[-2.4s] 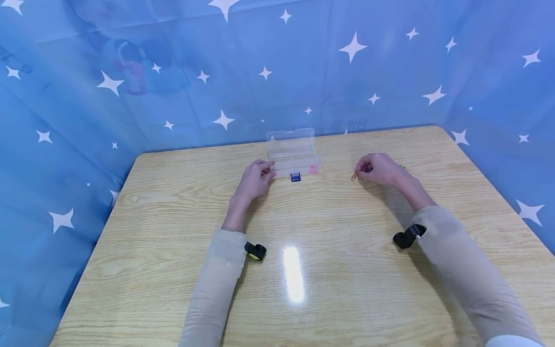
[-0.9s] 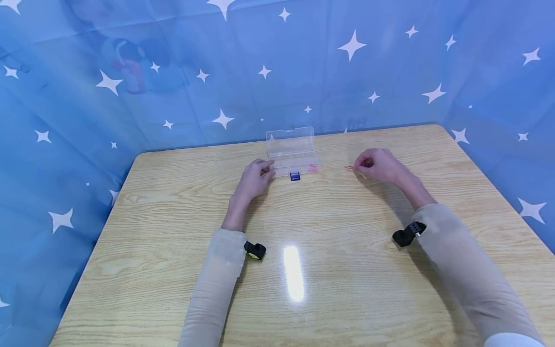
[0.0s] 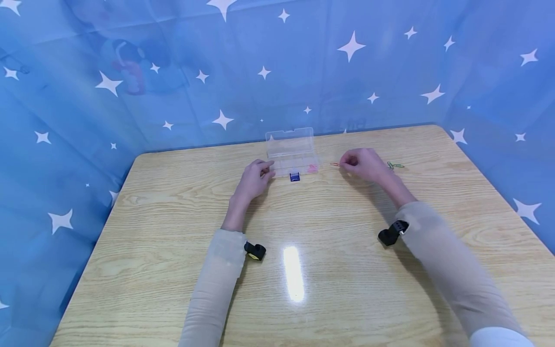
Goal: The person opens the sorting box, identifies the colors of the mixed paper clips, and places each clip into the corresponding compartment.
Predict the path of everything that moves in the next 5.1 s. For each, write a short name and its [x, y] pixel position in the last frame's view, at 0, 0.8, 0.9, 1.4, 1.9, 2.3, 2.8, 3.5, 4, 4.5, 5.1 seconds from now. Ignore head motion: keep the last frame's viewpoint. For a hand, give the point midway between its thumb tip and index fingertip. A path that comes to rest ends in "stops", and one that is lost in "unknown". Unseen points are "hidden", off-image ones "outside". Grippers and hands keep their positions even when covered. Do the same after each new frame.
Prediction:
red paper clip: [335, 164] [317, 161] [316, 161] [306, 161] [299, 164] [300, 167] stops
right hand: [349, 165] [331, 163] [330, 163] [319, 163] [312, 164] [312, 164] [316, 164] [334, 167] [345, 169] [354, 173] [366, 176]

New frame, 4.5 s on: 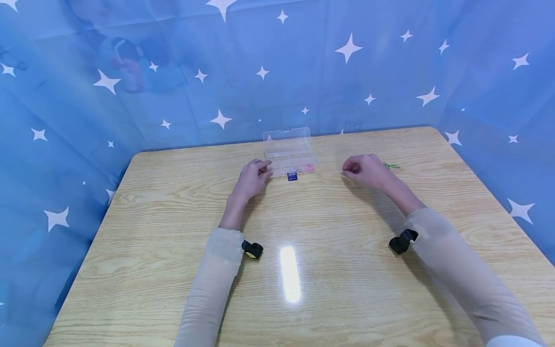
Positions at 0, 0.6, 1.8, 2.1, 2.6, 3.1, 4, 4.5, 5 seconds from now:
red paper clip: hidden hidden [370, 173] [369, 174] [366, 171] [354, 170] [333, 165] [319, 163] [302, 161]
right hand: [351, 174] [363, 176] [381, 174] [381, 175] [377, 173] [367, 171] [346, 167] [332, 163] [316, 161]

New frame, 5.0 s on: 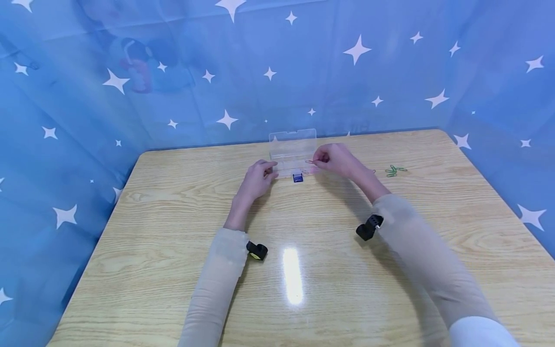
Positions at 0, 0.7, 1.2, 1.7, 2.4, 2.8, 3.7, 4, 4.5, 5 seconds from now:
red paper clip: [374, 172] [374, 172] [374, 172] [374, 172] [374, 172] [374, 172] [371, 172] [366, 170] [351, 166] [335, 163]
right hand: [322, 163] [317, 164] [320, 164] [335, 164] [364, 165] [377, 168] [383, 174] [379, 173] [365, 169] [348, 165]

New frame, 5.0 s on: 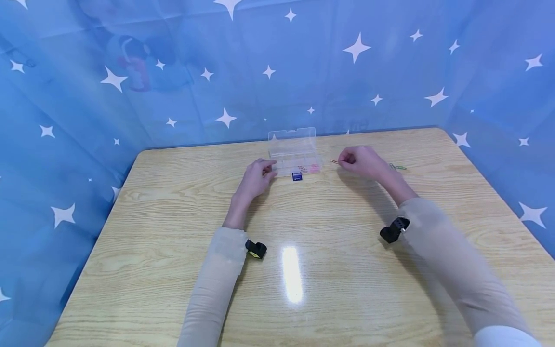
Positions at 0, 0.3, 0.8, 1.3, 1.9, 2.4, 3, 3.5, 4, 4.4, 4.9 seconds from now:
red paper clip: [334, 162] [323, 161] [309, 160] [303, 162] [304, 168] stops
right hand: [348, 163] [336, 162] [322, 161] [316, 162] [318, 161] [324, 162] [342, 166] [359, 167] [377, 167] [392, 168] [405, 167]

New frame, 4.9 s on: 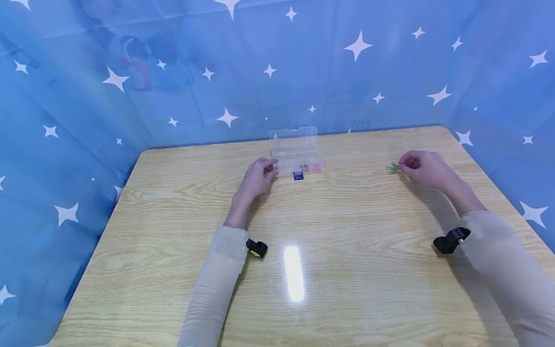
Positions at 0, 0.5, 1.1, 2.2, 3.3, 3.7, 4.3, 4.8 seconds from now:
green paper clip: hidden [403, 167] [401, 167] [374, 156] [329, 156] [320, 153] [313, 157] [313, 160]
right hand: [407, 166] [414, 167] [413, 168] [385, 158] [342, 158] [332, 155] [326, 154] [327, 154]

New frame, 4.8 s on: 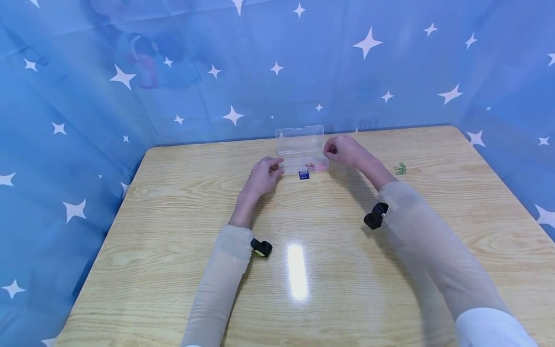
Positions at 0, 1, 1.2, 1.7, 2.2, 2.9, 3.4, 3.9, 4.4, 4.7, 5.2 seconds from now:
green paper clip: [402, 165] [402, 165] [402, 165] [402, 165] [402, 165] [403, 165] [403, 166] [404, 162] [396, 157] [384, 155] [366, 159]
right hand: [334, 154] [367, 159] [377, 158] [398, 161] [411, 164] [414, 166] [416, 166] [418, 163] [408, 158] [396, 156] [378, 158]

